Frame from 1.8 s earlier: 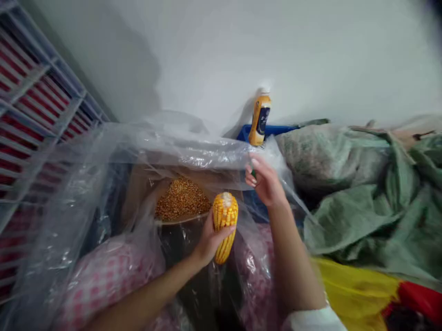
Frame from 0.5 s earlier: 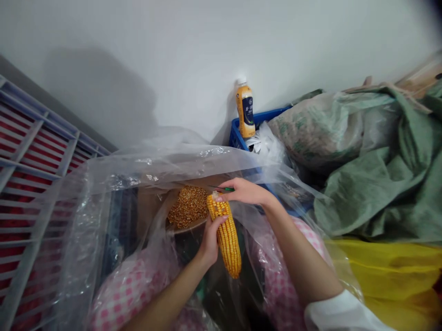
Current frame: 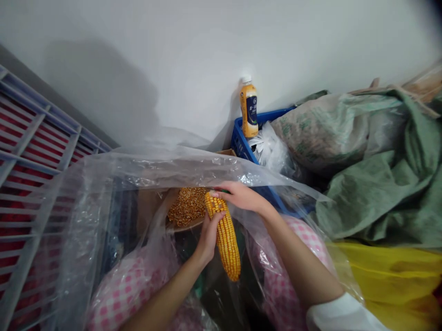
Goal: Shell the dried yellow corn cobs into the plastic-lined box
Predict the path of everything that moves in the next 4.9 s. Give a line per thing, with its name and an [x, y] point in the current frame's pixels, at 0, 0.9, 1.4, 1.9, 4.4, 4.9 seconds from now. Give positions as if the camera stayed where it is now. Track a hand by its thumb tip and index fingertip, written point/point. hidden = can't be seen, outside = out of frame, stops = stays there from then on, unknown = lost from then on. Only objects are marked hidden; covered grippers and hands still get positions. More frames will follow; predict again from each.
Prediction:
dried yellow corn cob: [224, 235] [225, 244] [199, 220] hidden hidden [198, 214]
small green-handled pick tool: [225, 192] hidden hidden [213, 205] [210, 209] [214, 205]
left hand: [222, 213]/[220, 209] [225, 214]/[226, 216] [176, 189]/[194, 187] unknown
right hand: [212, 194]/[209, 196] [224, 172]/[221, 182] [217, 193]/[218, 198] [210, 206]/[214, 212] [203, 206]/[199, 211] [204, 200]/[205, 211]

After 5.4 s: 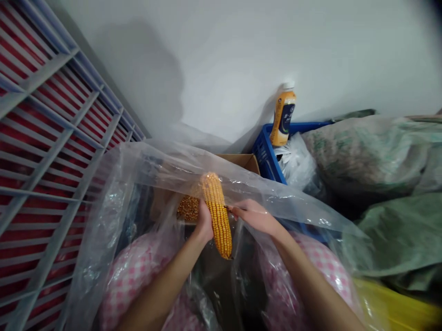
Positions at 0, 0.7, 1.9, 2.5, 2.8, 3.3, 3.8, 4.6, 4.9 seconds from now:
small green-handled pick tool: [234, 211] [228, 208] [224, 206] [235, 207] [236, 209] [231, 207] [230, 208] [228, 208] [232, 201]
right hand: [230, 206]/[233, 221] [226, 199]/[230, 219] [224, 206]/[222, 202] [231, 206]/[227, 210] [231, 208]/[228, 212] [224, 204]/[224, 206] [224, 205]/[226, 209] [220, 204]/[221, 207] [227, 200]/[227, 202]

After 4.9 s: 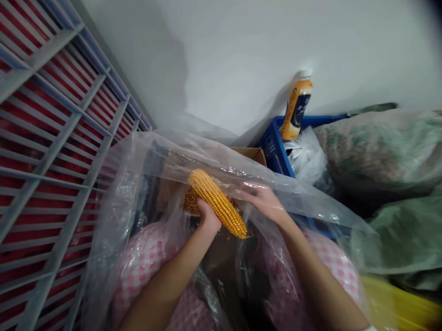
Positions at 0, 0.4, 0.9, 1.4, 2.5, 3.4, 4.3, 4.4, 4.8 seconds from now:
small green-handled pick tool: [240, 194] [235, 203] [242, 200] [239, 200] [231, 200] [235, 201] [234, 203] [240, 204] [241, 203]
right hand: [235, 193]/[235, 195] [235, 201]/[231, 201] [236, 199]/[233, 203] [233, 195]/[232, 198] [230, 197]/[228, 195] [237, 196]/[233, 189] [237, 203]/[231, 193] [239, 199]/[234, 191] [239, 199]/[233, 189]

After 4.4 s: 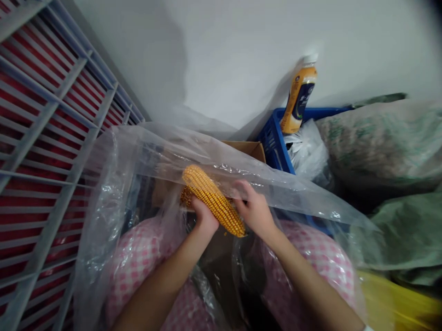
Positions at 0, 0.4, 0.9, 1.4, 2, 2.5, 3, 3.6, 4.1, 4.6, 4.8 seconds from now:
small green-handled pick tool: [237, 200] [238, 199] [235, 200] [231, 197] [236, 197] [229, 198] [235, 198] [232, 199] [231, 197] [227, 199] [236, 200]
left hand: [199, 187]/[210, 178] [202, 188]/[216, 181] [204, 195]/[217, 184] [204, 194]/[211, 182] [203, 191]/[215, 187] [204, 192]/[213, 185] [205, 192]/[215, 183] [205, 195]/[215, 187] [204, 194]/[212, 183] stops
right hand: [236, 195]/[230, 186] [235, 195]/[230, 185] [236, 195]/[230, 186] [232, 197]/[225, 189] [236, 185]/[230, 180] [230, 199]/[221, 194] [235, 195]/[229, 182] [233, 196]/[226, 186] [236, 194]/[228, 186] [231, 198]/[223, 192] [238, 193]/[234, 181]

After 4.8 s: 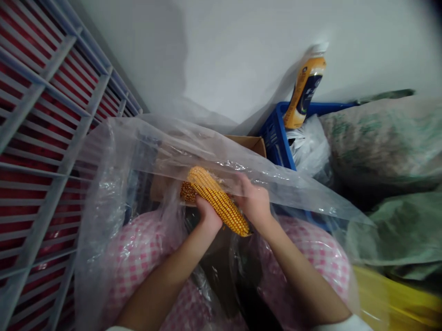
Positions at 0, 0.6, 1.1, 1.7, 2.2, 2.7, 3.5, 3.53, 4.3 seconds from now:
left hand: [204, 187]/[214, 179] [203, 187]/[214, 178] [207, 188]/[217, 179] [203, 186]/[214, 179] [202, 191]/[208, 181] [205, 189]/[213, 181] [208, 188]/[221, 182] [209, 188]/[221, 182] [209, 195]/[220, 186]
right hand: [238, 188]/[234, 176] [239, 191]/[234, 178] [237, 190]/[229, 177] [231, 187]/[224, 180] [227, 195]/[219, 184] [228, 195]/[223, 184] [236, 188]/[235, 172] [236, 189]/[235, 172] [233, 194]/[226, 180]

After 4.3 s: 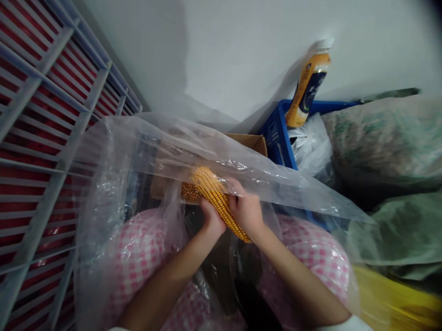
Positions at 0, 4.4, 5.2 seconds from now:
dried yellow corn cob: [220, 203] [216, 190] hidden
small green-handled pick tool: [233, 196] [242, 174] [234, 177]
left hand: [209, 193]/[220, 184] [218, 171]/[230, 178] unknown
right hand: [233, 192]/[226, 178] [238, 170]/[237, 188] [235, 175]/[230, 185]

